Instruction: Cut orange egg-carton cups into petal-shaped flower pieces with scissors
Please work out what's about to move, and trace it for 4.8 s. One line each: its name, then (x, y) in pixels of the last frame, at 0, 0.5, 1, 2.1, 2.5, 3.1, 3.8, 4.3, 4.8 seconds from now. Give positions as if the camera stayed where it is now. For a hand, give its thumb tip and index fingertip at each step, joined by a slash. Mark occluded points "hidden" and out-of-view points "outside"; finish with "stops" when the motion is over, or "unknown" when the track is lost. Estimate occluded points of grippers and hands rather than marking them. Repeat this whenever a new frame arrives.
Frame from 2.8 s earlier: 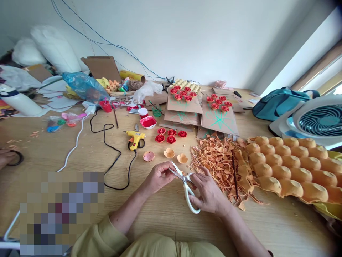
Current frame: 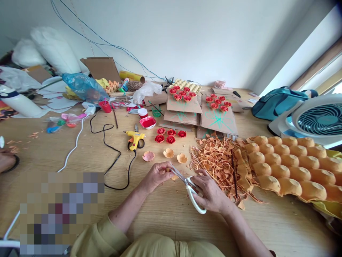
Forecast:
white-handled scissors: (189, 187) (195, 176) (193, 174) (197, 171) (185, 180) (186, 181) (188, 182) stops
orange egg-carton cup: (174, 176) (176, 176) (180, 185) (179, 170) (172, 163) (172, 164) (175, 168) (175, 167) (173, 164)
left hand: (176, 175)/(174, 178) (177, 177)/(174, 177) (184, 189)/(181, 181) (181, 175)/(179, 162) (175, 167)/(171, 156) (177, 169)/(173, 159) (180, 172)/(177, 163) (180, 172)/(177, 163) (178, 169)/(173, 159)
right hand: (190, 193)/(197, 195) (192, 181)/(193, 184) (184, 186)/(186, 181) (187, 180)/(190, 179) (182, 187)/(184, 191) (183, 187)/(184, 191) (185, 188)/(185, 190) (185, 188)/(186, 191) (185, 187)/(188, 192)

